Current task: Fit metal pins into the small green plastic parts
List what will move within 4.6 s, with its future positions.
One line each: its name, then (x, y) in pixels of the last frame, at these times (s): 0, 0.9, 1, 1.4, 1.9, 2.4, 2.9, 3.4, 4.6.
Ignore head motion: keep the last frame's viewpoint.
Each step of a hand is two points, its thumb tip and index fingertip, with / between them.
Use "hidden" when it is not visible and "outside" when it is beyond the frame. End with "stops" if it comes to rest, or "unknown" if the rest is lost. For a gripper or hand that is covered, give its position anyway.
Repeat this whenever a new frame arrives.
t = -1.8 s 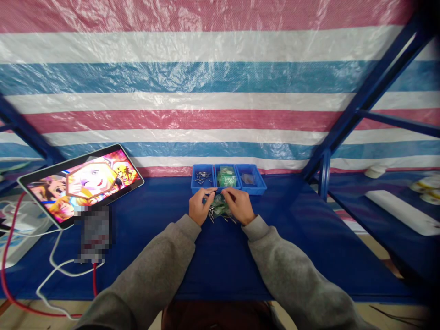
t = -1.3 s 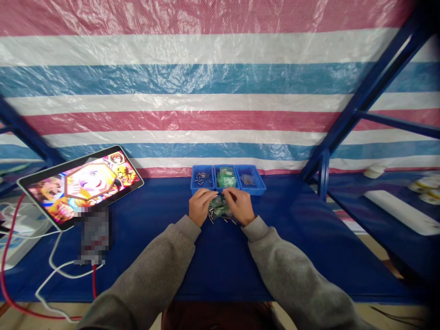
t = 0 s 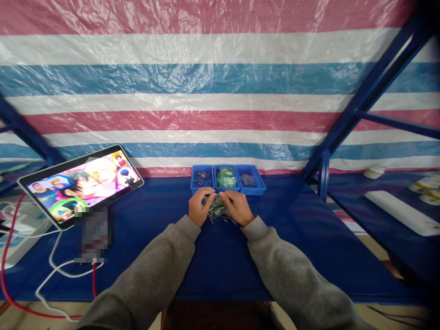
right hand: (222, 195)/(223, 205) (220, 198)/(218, 199) (220, 198)/(219, 199) (225, 192)/(222, 197) (221, 195)/(220, 199) (221, 196)/(217, 198) (225, 193)/(220, 191) (223, 193)/(222, 201) (226, 191)/(222, 197)

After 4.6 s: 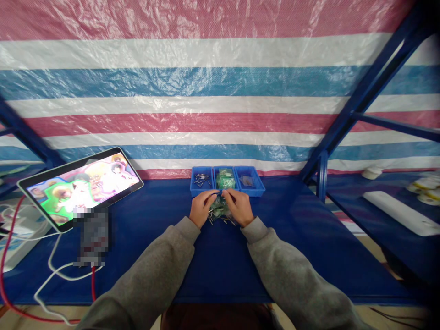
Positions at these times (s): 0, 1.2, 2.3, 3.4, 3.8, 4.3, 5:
metal pin: (219, 193) (203, 175) hidden hidden hidden hidden hidden
small green plastic bag: hidden (217, 205) (216, 205) (216, 198) (218, 193) (219, 196) (219, 198)
left hand: (216, 197)/(220, 193) (201, 180)/(203, 174) (213, 199)/(215, 200) (214, 197)/(215, 196) (216, 197)/(212, 188) (213, 195)/(216, 194) (213, 194)/(210, 182)
right hand: (225, 193)/(222, 199) (223, 194)/(222, 200) (218, 210)/(218, 205) (220, 197)/(219, 196) (224, 194)/(224, 186) (226, 193)/(223, 193) (229, 195)/(219, 190)

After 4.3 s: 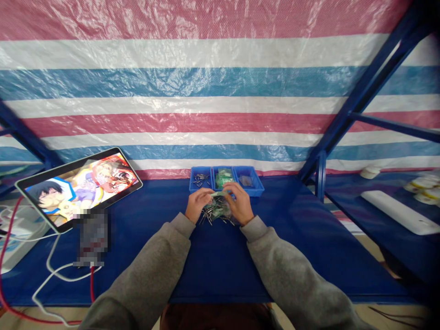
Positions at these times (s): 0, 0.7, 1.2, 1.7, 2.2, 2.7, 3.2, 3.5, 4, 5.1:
left hand: (212, 195)/(214, 194) (211, 194)/(208, 182) (216, 198)/(216, 196) (211, 192)/(215, 194) (213, 194)/(208, 183) (215, 195)/(214, 192) (217, 197)/(215, 191) (211, 192)/(211, 189) (212, 194)/(208, 185) (216, 196)/(213, 192)
right hand: (225, 193)/(222, 193) (228, 195)/(218, 191) (221, 197)/(219, 196) (223, 195)/(220, 195) (227, 194)/(219, 186) (228, 191)/(222, 183) (224, 192)/(223, 187) (224, 195)/(219, 189) (228, 192)/(219, 184) (221, 195)/(221, 192)

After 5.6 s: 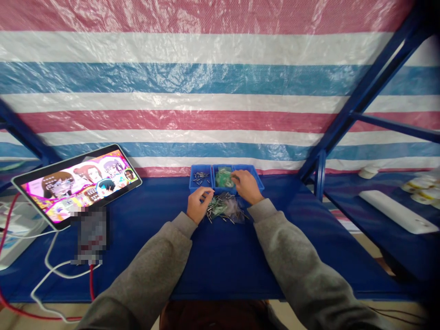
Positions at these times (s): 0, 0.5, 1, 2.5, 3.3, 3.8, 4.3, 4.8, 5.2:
left hand: (213, 194)/(215, 193) (211, 193)/(212, 192) (207, 190)/(208, 188) (209, 193)/(210, 191) (210, 192)/(211, 191) (209, 192)/(211, 192) (214, 196)/(215, 196) (211, 194)/(213, 203) (213, 196)/(215, 195)
right hand: (234, 178)/(231, 178) (227, 176)/(225, 171) (230, 178)/(226, 176) (227, 204)/(226, 199) (227, 200)/(230, 201) (230, 193)/(231, 196) (224, 189)/(224, 194) (221, 194)/(220, 196) (221, 195)/(222, 204)

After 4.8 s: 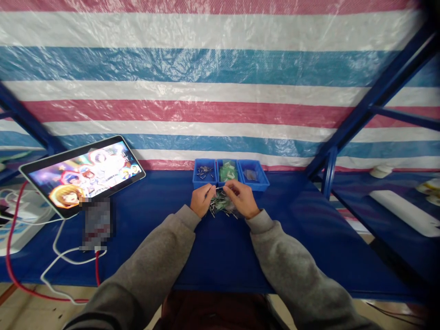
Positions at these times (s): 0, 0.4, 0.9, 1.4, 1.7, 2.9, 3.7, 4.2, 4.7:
left hand: (216, 189)/(217, 197) (217, 190)/(219, 189) (216, 191)/(215, 199) (217, 191)/(218, 191) (216, 190)/(215, 196) (214, 188)/(214, 189) (215, 188)/(218, 182) (214, 188)/(214, 181) (215, 188)/(216, 187)

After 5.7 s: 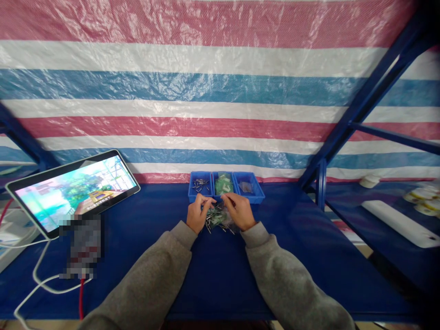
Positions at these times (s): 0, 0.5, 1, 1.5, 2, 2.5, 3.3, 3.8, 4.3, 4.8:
metal pin: (215, 202) (215, 201) (216, 200) (216, 202) (215, 201) (216, 198) (208, 190) hidden hidden hidden
left hand: (211, 201)/(213, 201) (212, 203)/(210, 198) (212, 202)/(211, 198) (212, 203)/(213, 202) (212, 203)/(212, 203) (209, 201)/(213, 197) (204, 192)/(208, 188) (204, 208)/(202, 205) (196, 210)/(197, 213) (216, 198)/(218, 200)
right hand: (224, 197)/(221, 202) (221, 203)/(217, 201) (221, 202)/(220, 205) (219, 204)/(218, 210) (221, 201)/(220, 206) (222, 200)/(221, 205) (220, 203)/(217, 207) (218, 205)/(216, 207) (217, 205)/(217, 208) (223, 199)/(220, 199)

